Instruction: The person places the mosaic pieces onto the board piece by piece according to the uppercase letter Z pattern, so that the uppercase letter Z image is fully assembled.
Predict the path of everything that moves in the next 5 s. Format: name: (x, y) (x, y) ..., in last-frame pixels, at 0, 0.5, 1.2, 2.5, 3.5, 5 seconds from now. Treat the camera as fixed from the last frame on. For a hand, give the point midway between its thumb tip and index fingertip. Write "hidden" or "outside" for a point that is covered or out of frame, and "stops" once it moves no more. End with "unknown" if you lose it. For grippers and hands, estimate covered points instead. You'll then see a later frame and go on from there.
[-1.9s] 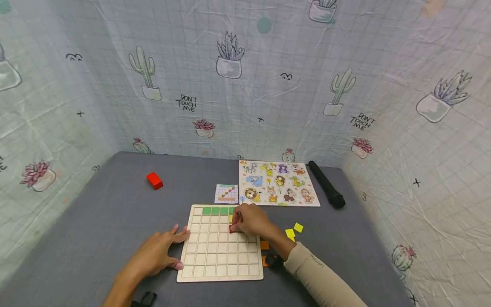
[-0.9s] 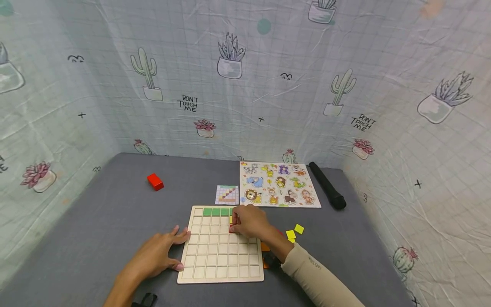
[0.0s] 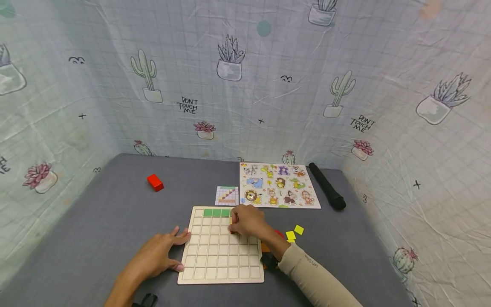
yellow square tile: (291, 235) (291, 235) hidden (289, 235) (247, 227) (223, 229)
right hand: (229, 229) (231, 231) (251, 225) (287, 235) (245, 227) (222, 229)

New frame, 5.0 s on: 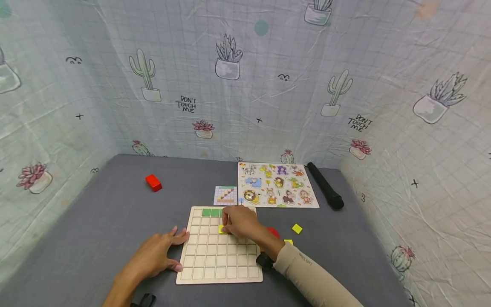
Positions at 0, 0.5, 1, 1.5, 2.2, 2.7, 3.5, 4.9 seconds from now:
red quarter-circle tile: hidden hidden hidden (274, 232) (275, 232) (263, 219) (228, 237) (221, 237)
right hand: (221, 229) (225, 228) (251, 225) (272, 235) (272, 235) (262, 219) (227, 236) (216, 241)

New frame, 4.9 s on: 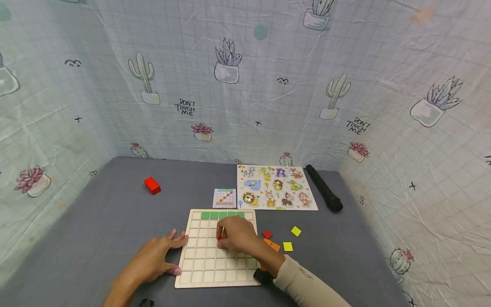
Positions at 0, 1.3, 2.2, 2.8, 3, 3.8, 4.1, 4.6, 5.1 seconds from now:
yellow square tile: (296, 231) (295, 232) (287, 228) (247, 231) (235, 234) (211, 241) stops
right hand: (216, 244) (291, 226) (286, 227) (245, 231) (233, 233) (212, 240) (211, 241) (229, 238) (260, 235)

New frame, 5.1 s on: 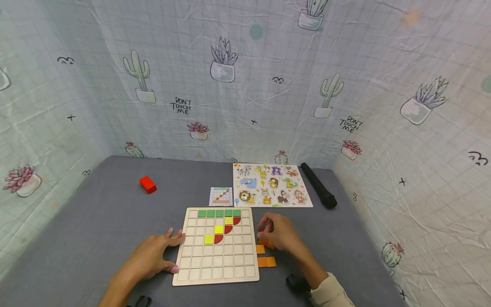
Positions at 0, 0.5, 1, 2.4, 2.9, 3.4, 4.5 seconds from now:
red quarter-circle tile: (265, 230) (262, 231) hidden (210, 250) stops
right hand: (257, 232) (260, 233) (256, 231) (209, 250) (204, 251) (213, 249) (279, 241)

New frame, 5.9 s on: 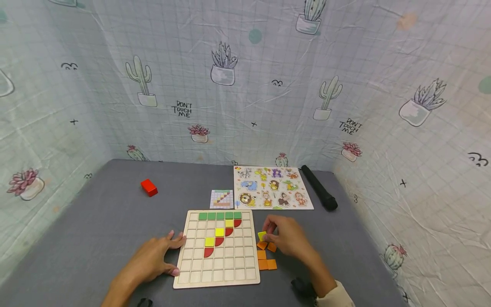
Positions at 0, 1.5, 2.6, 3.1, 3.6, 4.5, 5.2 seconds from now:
yellow square tile: (262, 236) (203, 253) (198, 253) stops
orange square tile: (262, 245) (262, 245) (262, 245) (262, 245) (262, 244) (262, 244) (242, 242)
right hand: (262, 236) (203, 253) (198, 252) (202, 250) (241, 237) (259, 244) (239, 245)

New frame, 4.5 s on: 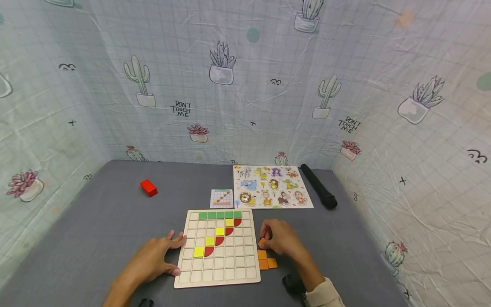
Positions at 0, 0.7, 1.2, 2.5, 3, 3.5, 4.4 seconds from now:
orange square tile: (262, 243) (242, 242) (212, 255) (197, 264) stops
orange square tile: (272, 246) (272, 246) (272, 246) (272, 246) (272, 245) (272, 245) (262, 241)
right hand: (259, 243) (239, 244) (213, 256) (218, 255) (256, 243) (271, 247) (263, 242)

